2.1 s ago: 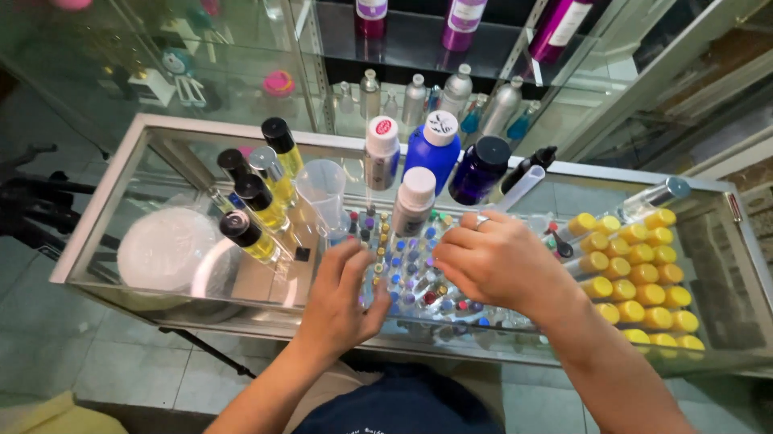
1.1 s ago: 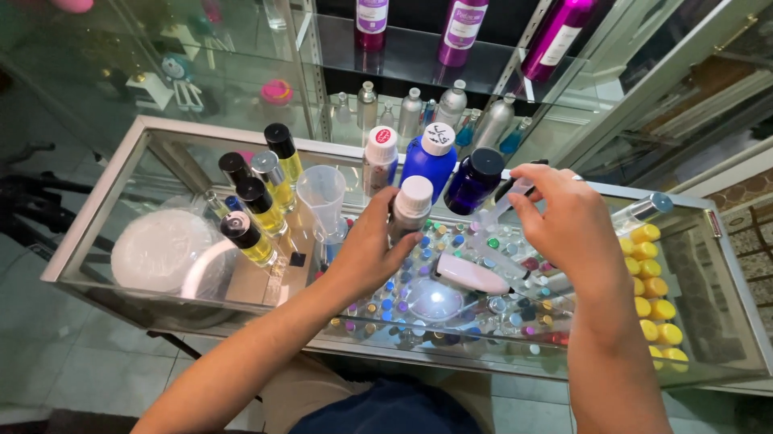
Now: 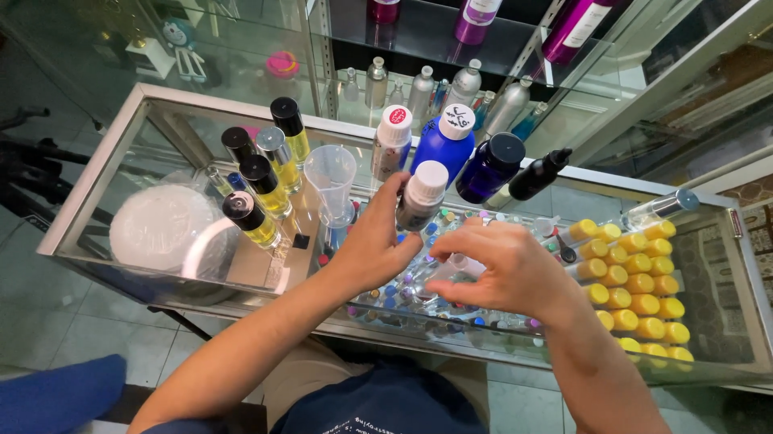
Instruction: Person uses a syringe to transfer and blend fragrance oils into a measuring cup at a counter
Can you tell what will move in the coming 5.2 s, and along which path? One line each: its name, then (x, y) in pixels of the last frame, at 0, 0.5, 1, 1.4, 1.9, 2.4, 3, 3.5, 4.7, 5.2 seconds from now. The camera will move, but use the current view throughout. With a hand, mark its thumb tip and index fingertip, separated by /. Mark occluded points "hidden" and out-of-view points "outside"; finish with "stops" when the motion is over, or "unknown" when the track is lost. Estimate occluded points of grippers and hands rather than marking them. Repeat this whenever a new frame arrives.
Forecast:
small silver aluminium bottle: (418, 207) (420, 203) (429, 208) (446, 221) (441, 214) (442, 216) (436, 211) stops
plain white screw cap: (430, 178) (430, 177) (439, 184) (466, 208) (468, 197) (476, 200) (467, 221) hidden hidden hidden
left hand: (415, 237)/(408, 175) (421, 235)/(415, 172) (448, 228)/(435, 176) (454, 244)/(456, 191) (455, 239)/(449, 190) (457, 244)/(454, 192) (449, 235)/(444, 192) (454, 237)/(451, 188) (447, 235)/(448, 183) (448, 237)/(451, 185)
right hand: (429, 282)/(430, 257) (467, 272)/(456, 251) (482, 268)/(473, 238) (450, 210)/(453, 183) (455, 209)/(450, 174) (462, 210)/(459, 182) (465, 234)/(477, 224) (461, 209)/(460, 197) (464, 188)/(459, 194) (462, 191)/(462, 193)

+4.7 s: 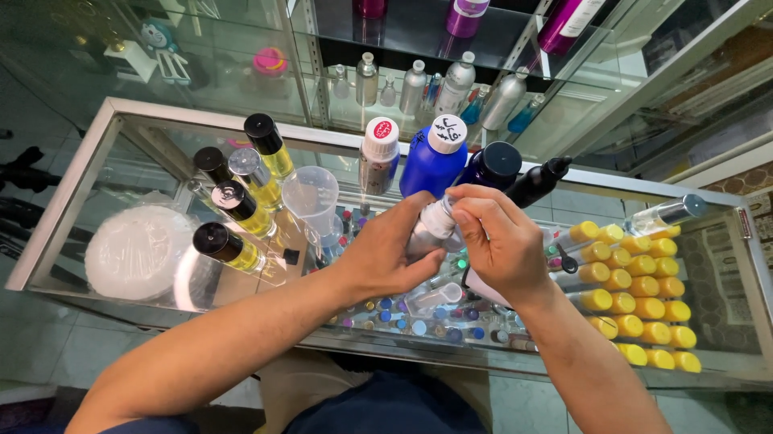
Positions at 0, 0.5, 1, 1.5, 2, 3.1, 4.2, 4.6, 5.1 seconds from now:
small silver aluminium bottle: (429, 230) (429, 232) (431, 233) (432, 234) (433, 231) (434, 234) (406, 225) (416, 235) (416, 234)
translucent inner bottle plug: (448, 204) (454, 208) (454, 207) (457, 208) (459, 209) (462, 215) hidden hidden hidden
left hand: (440, 256)/(439, 201) (441, 257)/(442, 202) (443, 255)/(441, 203) (438, 255)/(442, 202) (436, 258)/(439, 202) (437, 261)/(439, 204) (410, 246)/(413, 201) (422, 255)/(426, 210) (422, 256)/(426, 209)
right hand: (456, 210)/(452, 214) (454, 213)/(454, 214) (462, 208)/(457, 214) (459, 208)/(462, 216) (465, 206)/(463, 217) (458, 218)/(469, 223) (481, 214)/(478, 213) (526, 250)/(517, 238) (510, 270)/(502, 245)

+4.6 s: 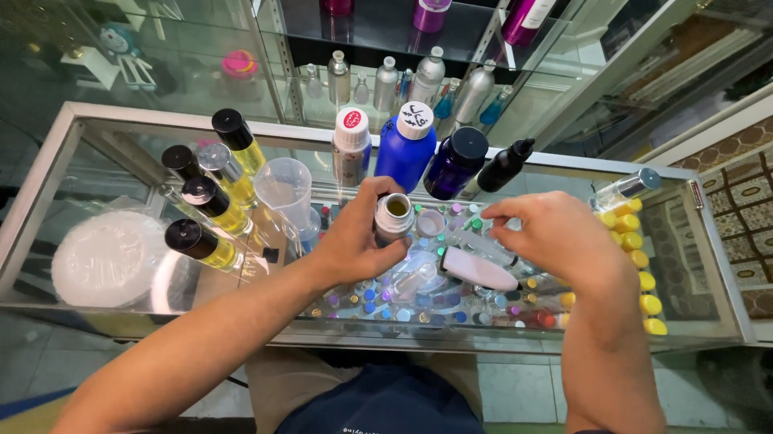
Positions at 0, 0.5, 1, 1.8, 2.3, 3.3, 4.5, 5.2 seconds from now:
small silver aluminium bottle: (393, 221) (392, 220) (391, 221) (390, 218) (393, 222) (401, 231) stops
clear plastic syringe with needle: (483, 246) (483, 246) (479, 244) (495, 226) (569, 159) (470, 191) (462, 198) (462, 199)
left hand: (399, 240)/(400, 196) (399, 241)/(400, 195) (398, 243)/(399, 198) (406, 242)/(406, 197) (407, 244)/(411, 198) (412, 255)/(417, 197) stops
right hand: (499, 230)/(490, 219) (486, 251)/(476, 227) (484, 243)/(474, 220) (503, 228)/(508, 169) (593, 152)/(662, 121) (531, 164)/(499, 177) (519, 171)/(484, 196) (533, 168)/(484, 200)

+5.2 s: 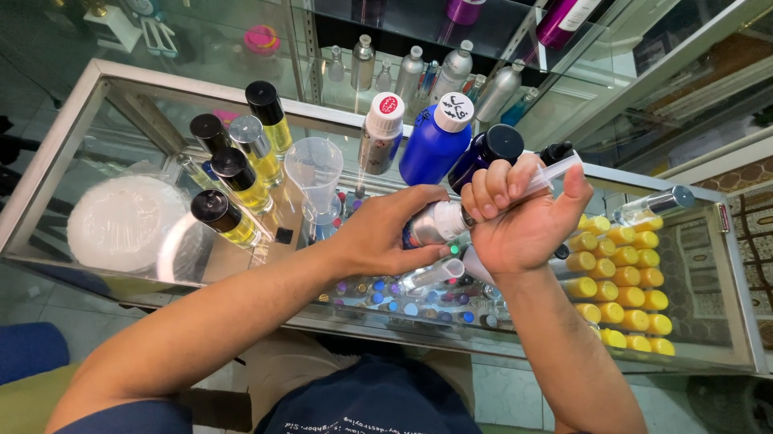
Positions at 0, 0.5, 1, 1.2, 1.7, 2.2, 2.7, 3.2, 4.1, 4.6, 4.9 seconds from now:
clear plastic syringe with needle: (515, 193) (515, 191) (515, 189) (520, 185) (554, 167) (565, 165) (606, 155) (645, 162) (643, 186) (648, 189) (648, 191)
left hand: (444, 251)/(454, 194) (444, 251)/(454, 193) (444, 251)/(453, 193) (444, 250)/(452, 193) (442, 243)/(450, 190) (442, 243)/(448, 196) (441, 241)/(444, 191) (415, 243)/(432, 183) (455, 282)/(453, 254) stops
right hand: (579, 170)/(522, 198) (587, 169)/(523, 199) (590, 169)/(523, 200) (565, 181)/(517, 184) (532, 176)/(544, 144) (541, 171)/(559, 145) (589, 152)/(733, 126) (656, 156)/(757, 126) (655, 176)/(745, 133) (655, 185)/(744, 143) (654, 183)/(741, 142)

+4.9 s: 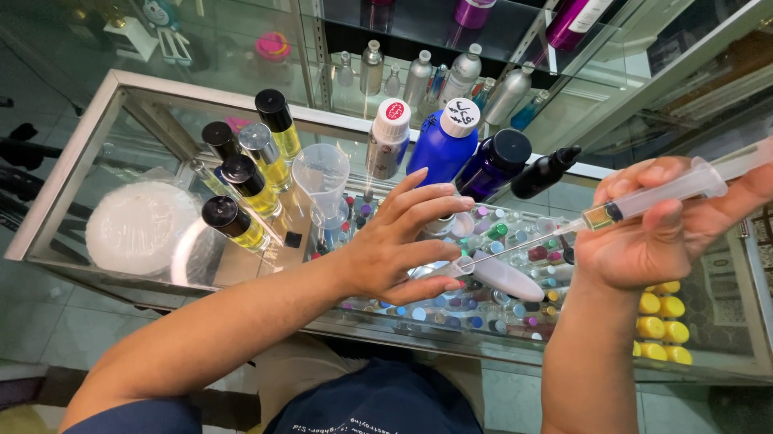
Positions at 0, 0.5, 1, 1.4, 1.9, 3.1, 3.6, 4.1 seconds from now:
clear plastic syringe with needle: (659, 197) (661, 197) (662, 198) (661, 199) (656, 200) (641, 184) (504, 232) hidden
right hand: (665, 189)/(756, 145) (669, 192)/(757, 152) (669, 194)/(753, 157) (670, 195)/(749, 162) (669, 195)/(741, 165) (611, 196)/(662, 163) (507, 238)/(510, 224) (512, 234)/(517, 215)

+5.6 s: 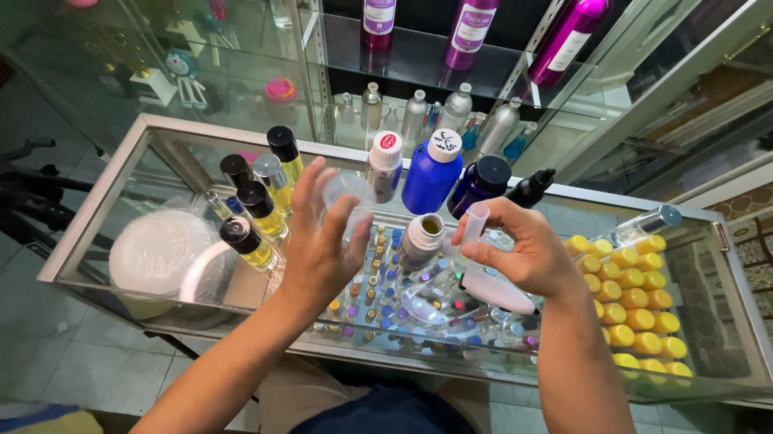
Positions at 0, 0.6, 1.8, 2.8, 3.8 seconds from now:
narrow clear measuring cylinder: (470, 235) (469, 214) (446, 216) stops
clear conical measuring cup: (347, 203) (392, 222) (406, 231) stops
left hand: (365, 214)/(356, 198) (410, 244)/(383, 185) (418, 258)/(409, 191) stops
right hand: (457, 250)/(461, 230) (453, 232)/(477, 199) (454, 209)/(456, 203) stops

